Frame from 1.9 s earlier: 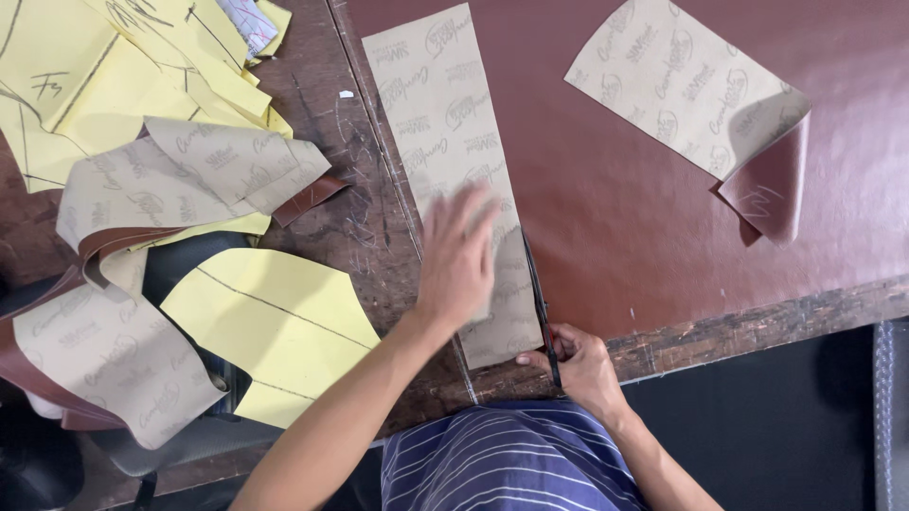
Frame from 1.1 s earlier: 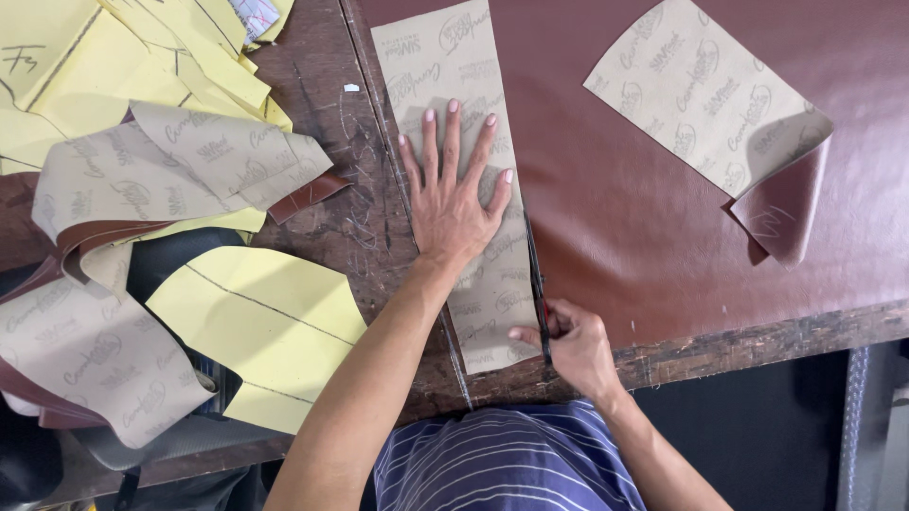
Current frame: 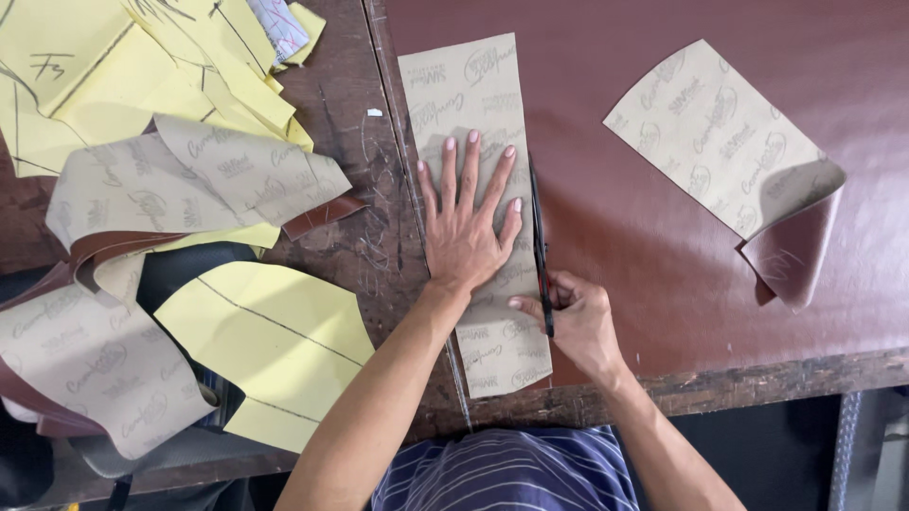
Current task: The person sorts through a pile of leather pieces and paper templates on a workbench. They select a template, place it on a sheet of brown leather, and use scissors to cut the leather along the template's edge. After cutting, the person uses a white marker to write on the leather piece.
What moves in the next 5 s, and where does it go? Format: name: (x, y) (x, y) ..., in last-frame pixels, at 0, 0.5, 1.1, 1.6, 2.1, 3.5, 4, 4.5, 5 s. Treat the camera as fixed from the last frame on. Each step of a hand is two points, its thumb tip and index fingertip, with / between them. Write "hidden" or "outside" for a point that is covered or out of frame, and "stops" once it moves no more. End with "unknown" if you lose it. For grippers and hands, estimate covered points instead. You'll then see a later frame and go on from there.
scissors with red and black handles: (541, 255) (540, 226) (540, 223) (537, 205) (532, 172) (646, 52) (609, 57) (563, 74) (544, 73)
left hand: (516, 201)/(511, 147) (513, 200)/(507, 146) (493, 129)/(493, 78) (493, 135)/(500, 76) (488, 141)/(499, 75) (494, 136)/(493, 76) (494, 133)/(485, 72) (500, 136)/(477, 84) (502, 132)/(478, 83)
right hand: (513, 303)/(528, 284) (511, 275)/(524, 252) (511, 273)/(525, 258) (505, 252)/(522, 238) (502, 224)/(514, 208) (696, 80)/(674, 51) (658, 89)/(641, 57) (617, 97)/(599, 72) (590, 93)/(569, 58)

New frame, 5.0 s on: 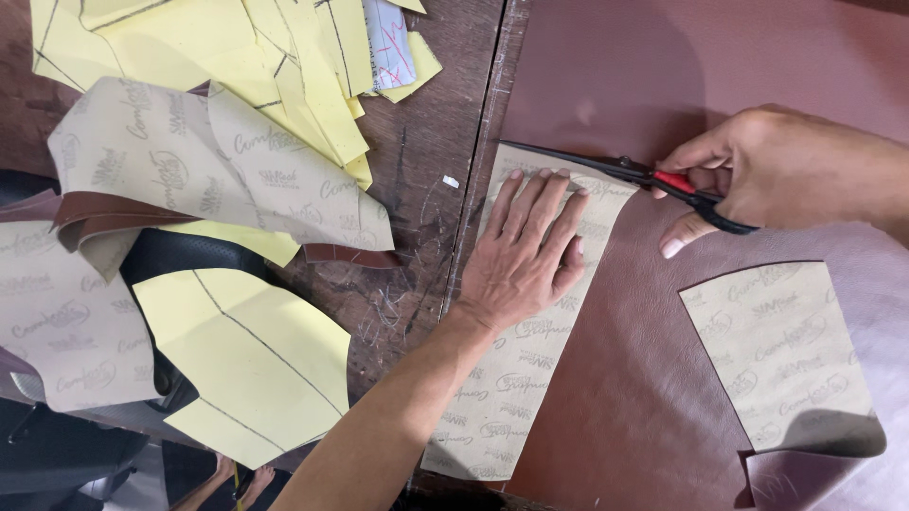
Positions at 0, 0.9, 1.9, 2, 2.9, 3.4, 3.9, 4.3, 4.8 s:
scissors with red and black handles: (636, 173) (842, 205) outside stops
beige-backed leather strip with matching cut layer: (525, 329) (509, 340) (494, 411) (484, 424) (450, 482) (452, 445) (447, 444) outside (134, 298)
beige-backed leather strip with curved end: (785, 378) (785, 378) (821, 344) (805, 336) (769, 395) (778, 362) (729, 353) (739, 346) (746, 344)
left hand: (580, 243)/(581, 189) (577, 242)/(572, 168) (454, 506)/(471, 481) (447, 494)/(457, 466) (458, 434)/(457, 397) (450, 391)/(430, 341) (445, 384)/(444, 343) outside/(148, 477) (202, 380)/(188, 365)
right hand: (685, 248)/(674, 188) (808, 287)/(887, 210) (760, 483)/(839, 472) (750, 473)/(826, 459) outside/(822, 508) (731, 484)/(822, 475) (661, 475)/(725, 443) (673, 442)/(716, 421) (671, 442)/(718, 414)

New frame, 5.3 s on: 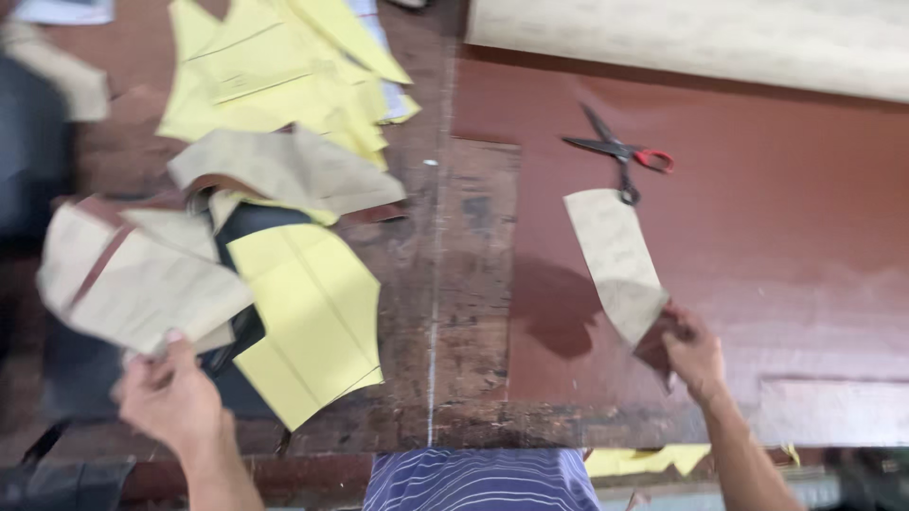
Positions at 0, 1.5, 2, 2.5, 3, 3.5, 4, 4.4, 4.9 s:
beige-backed leather strip with matching cut layer: (142, 284) (553, 252) (542, 329) (523, 362) (545, 270) (532, 239) (547, 255) stops
beige-backed leather strip with curved end: (622, 273) (723, 327) stops
white marker: hidden hidden hidden hidden (723, 446) (689, 447) (646, 389) (628, 381) (628, 388)
left hand: (180, 333)/(169, 337) (572, 249)/(548, 224) (534, 309)/(533, 276) (496, 309)/(497, 276) (663, 357)/(661, 363) (579, 373)/(567, 351) (526, 347)/(525, 326) (575, 380)/(571, 329) (573, 380)/(573, 330)

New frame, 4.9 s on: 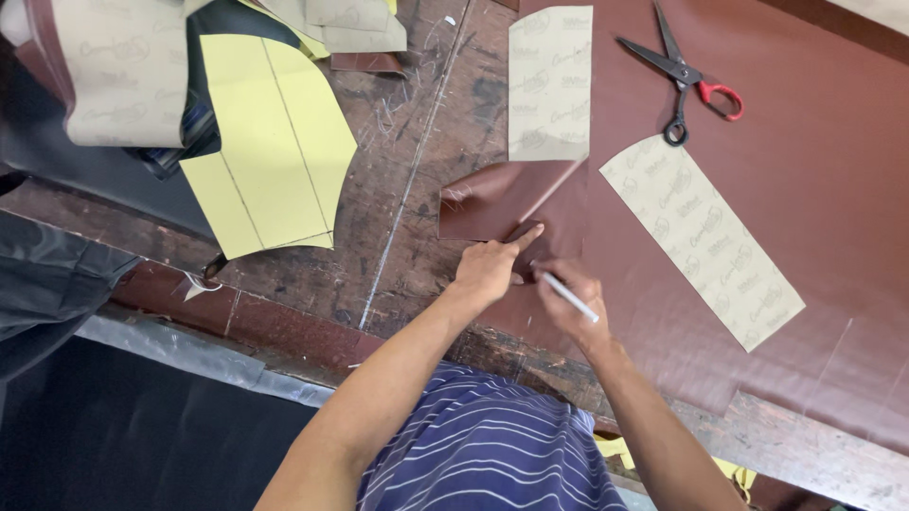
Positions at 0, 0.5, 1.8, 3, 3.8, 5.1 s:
beige-backed leather strip with matching cut layer: (544, 146) (545, 146) (554, 199) (554, 199) (554, 199) (519, 269)
white marker: (567, 294) (589, 288) (607, 267) (596, 264) (593, 264) (551, 379)
stack of folded leather pieces: (116, 71) (116, 71) (120, 65) (4, 26) (514, 213) (518, 302)
left hand: (520, 280)/(539, 228) (516, 280)/(536, 223) (117, 129)/(68, 114) outside (503, 203)/(486, 181) (496, 327)/(494, 285)
right hand: (543, 275)/(540, 262) (556, 273)/(554, 265) (566, 261)/(602, 240) (556, 262)/(590, 238) (579, 262)/(589, 252) (551, 377)/(557, 357)

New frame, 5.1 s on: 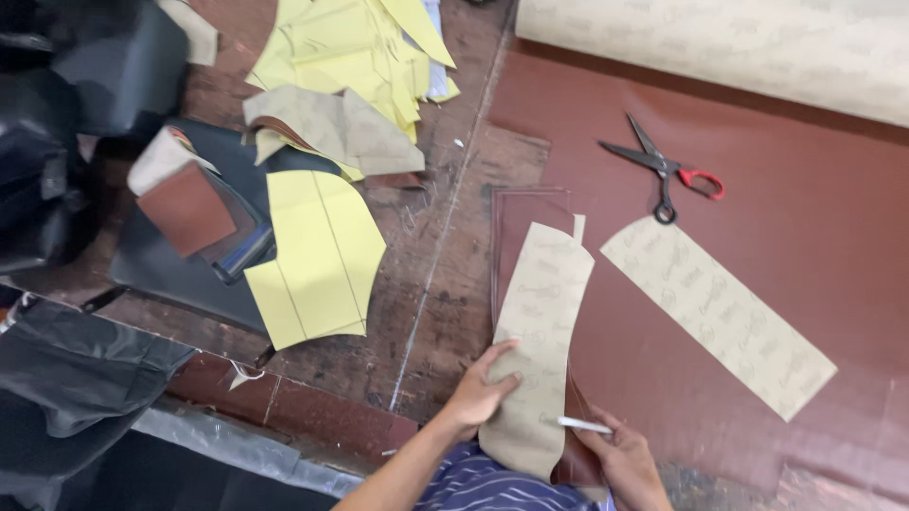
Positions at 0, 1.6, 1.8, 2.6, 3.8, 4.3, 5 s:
beige-backed leather strip with matching cut layer: (537, 319) outside outside hidden hidden hidden hidden
beige-backed leather strip with curved end: (717, 315) (717, 315) (703, 329) (528, 303) stops
white marker: (585, 424) (705, 378) (734, 359) (557, 378) (551, 374) stops
stack of folded leather pieces: (540, 343) outside outside hidden hidden hidden hidden
left hand: (524, 372)/(516, 335) outside (620, 227)/(631, 203) (511, 317)/(533, 246) (474, 379)/(503, 300) (467, 378)/(500, 300) (465, 383)/(503, 304)
right hand: (584, 420)/(587, 404) (694, 367)/(704, 346) (712, 348)/(747, 331) (535, 379)/(547, 342) (529, 380)/(541, 340) (522, 382)/(535, 341) (521, 386)/(534, 343)

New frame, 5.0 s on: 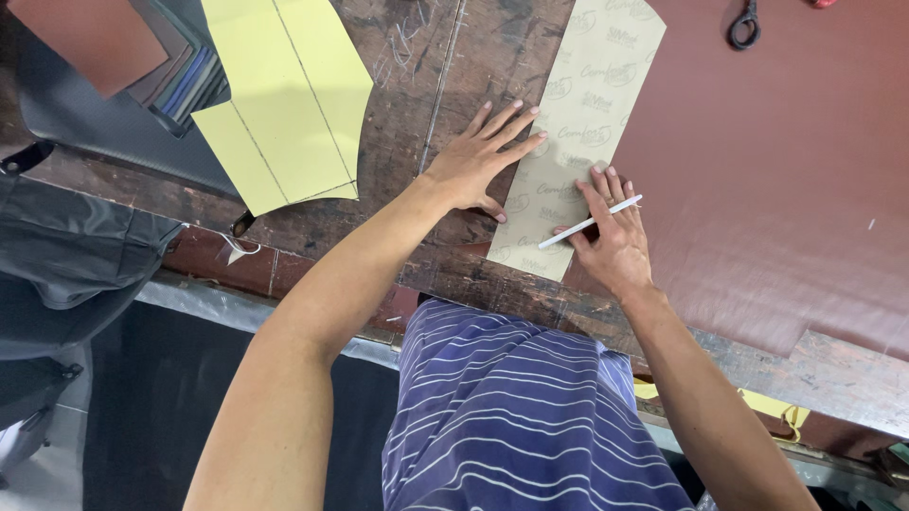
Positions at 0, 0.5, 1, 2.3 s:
left hand: (495, 227)/(546, 134) (511, 220)/(539, 128) (535, 196)/(549, 105) (512, 215)/(545, 102)

